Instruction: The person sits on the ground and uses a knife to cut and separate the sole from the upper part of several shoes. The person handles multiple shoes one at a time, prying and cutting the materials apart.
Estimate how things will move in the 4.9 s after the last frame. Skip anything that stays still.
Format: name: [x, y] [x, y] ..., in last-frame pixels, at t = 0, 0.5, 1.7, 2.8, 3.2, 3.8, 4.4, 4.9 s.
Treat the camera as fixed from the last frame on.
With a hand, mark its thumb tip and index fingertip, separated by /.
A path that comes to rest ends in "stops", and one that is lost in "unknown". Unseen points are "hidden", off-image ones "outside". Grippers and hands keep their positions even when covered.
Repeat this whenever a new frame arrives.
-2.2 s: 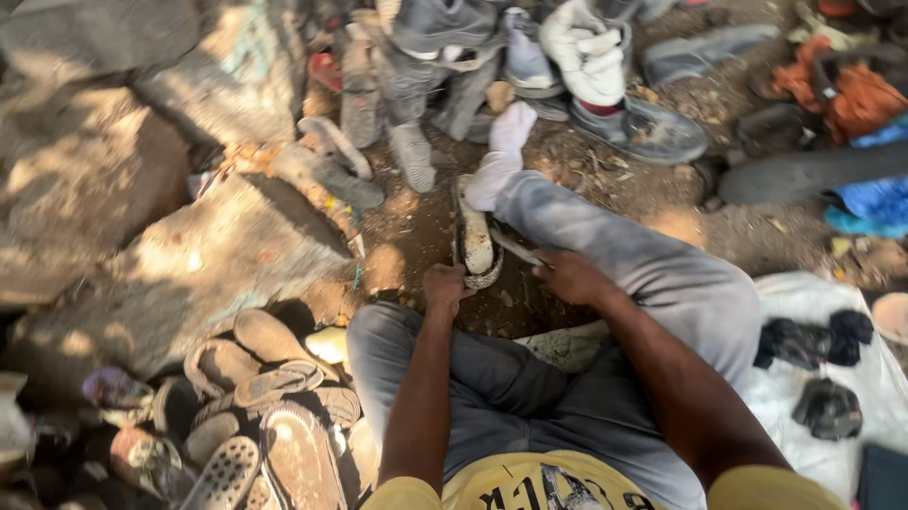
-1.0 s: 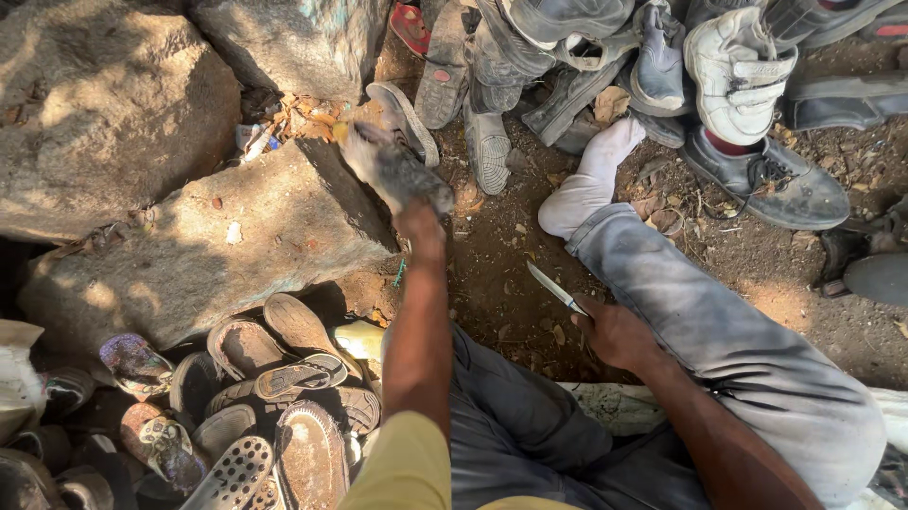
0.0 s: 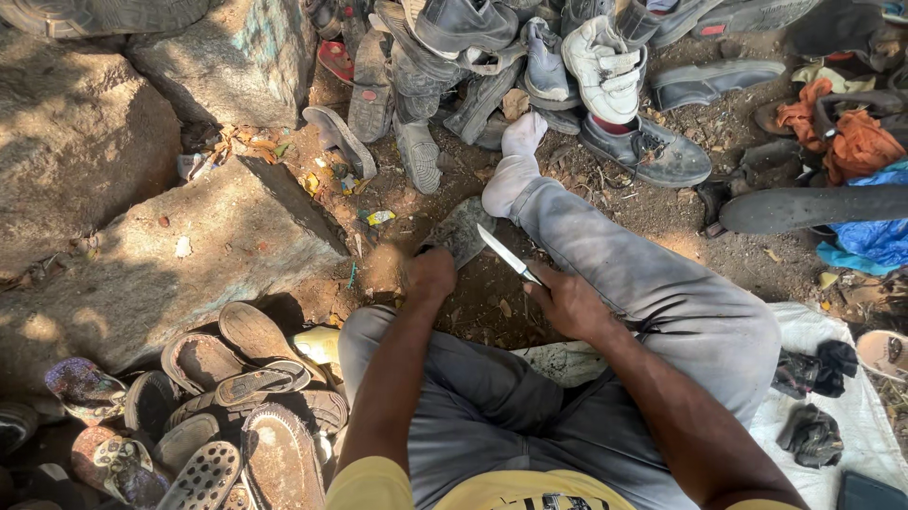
knife: [511, 259] [500, 256] [484, 255] [473, 252] [472, 270] [480, 283] [504, 313] hidden
dusty grey lace-up shoe: [457, 235] [450, 233] [461, 212] [460, 210] [462, 211] [479, 218] [494, 231] [505, 226]
left hand: [441, 267]/[440, 268] [436, 267]/[437, 269] [452, 246]/[453, 248] [455, 247]/[450, 247] [458, 244]/[453, 241] [481, 250]/[479, 248] [504, 255]/[507, 255] [510, 246]/[514, 244]
right hand: [529, 285]/[530, 259] [515, 278]/[514, 258] [502, 283]/[502, 257] [488, 275]/[484, 251] [476, 282]/[478, 273] [479, 292]/[484, 281] [500, 323]/[510, 303] [493, 309]/[497, 303]

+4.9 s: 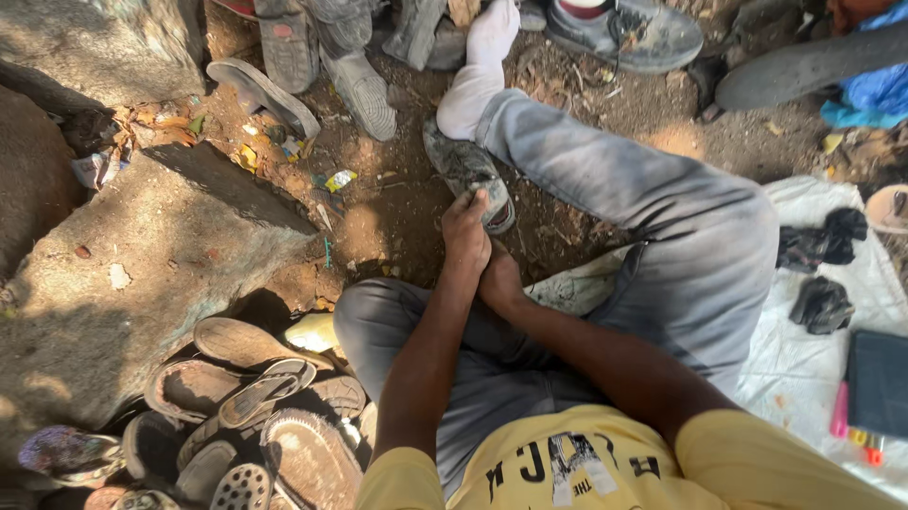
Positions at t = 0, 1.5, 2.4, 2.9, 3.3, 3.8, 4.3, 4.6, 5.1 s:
knife: hidden [473, 198] [459, 222] [463, 246] [487, 232] [482, 250] [479, 275] [486, 275] [491, 283]
dusty grey lace-up shoe: [470, 173] [410, 222] [406, 216] [411, 209] [437, 199] [445, 207] [442, 210] [448, 216] [448, 215]
left hand: [479, 195]/[483, 190] [453, 185]/[440, 196] [427, 182]/[432, 190] [451, 186]/[417, 170] [464, 184]/[419, 178] [451, 187]/[422, 183] [446, 187]/[421, 186] [444, 182]/[427, 187] [434, 180]/[427, 195]
right hand: [475, 269]/[479, 261] [481, 207]/[474, 193] [471, 245]/[477, 234] [467, 257]/[471, 239] [486, 244]/[495, 235] [491, 269]/[496, 260] [487, 293]/[494, 284] [489, 293]/[496, 275] [495, 308]/[500, 293]

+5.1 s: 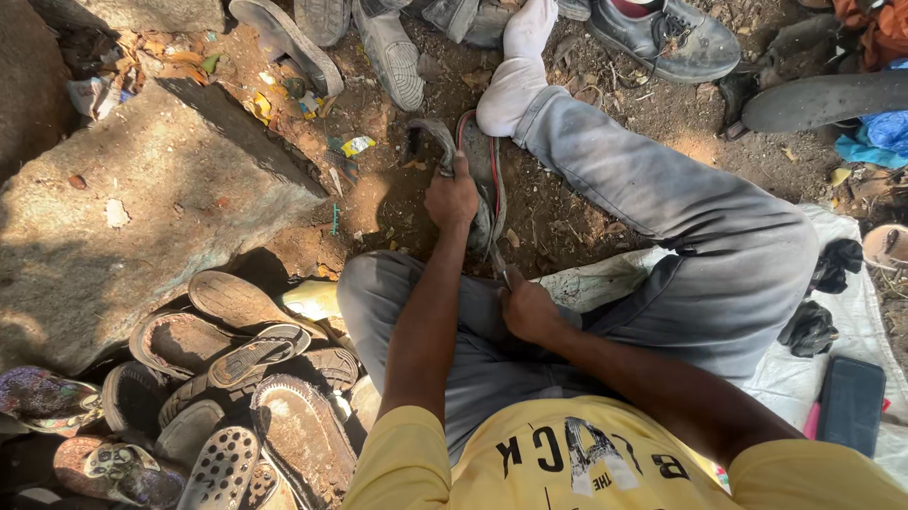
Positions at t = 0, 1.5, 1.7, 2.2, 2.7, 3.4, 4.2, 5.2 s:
knife: [501, 266] [513, 233] [509, 242] [498, 224] [488, 169] hidden hidden hidden
dusty grey lace-up shoe: [467, 191] [461, 152] [465, 153] [439, 164] [434, 176] [429, 176] [427, 184] [420, 203]
dark shoe sole with red rim: [484, 173] [498, 169] [497, 156] [487, 149] stops
left hand: [459, 152]/[447, 167] [483, 169]/[446, 173] [482, 167]/[448, 172] [447, 190]/[418, 177] [453, 142]/[435, 136] [447, 147]/[438, 145] [437, 152]/[427, 152] [420, 161]/[411, 167]
right hand: [502, 292]/[508, 277] [506, 255]/[515, 240] [504, 261]/[515, 244] [501, 257]/[512, 239] [494, 161]/[502, 152] [497, 180]/[482, 141] [487, 188]/[475, 154] [519, 202]/[504, 166]

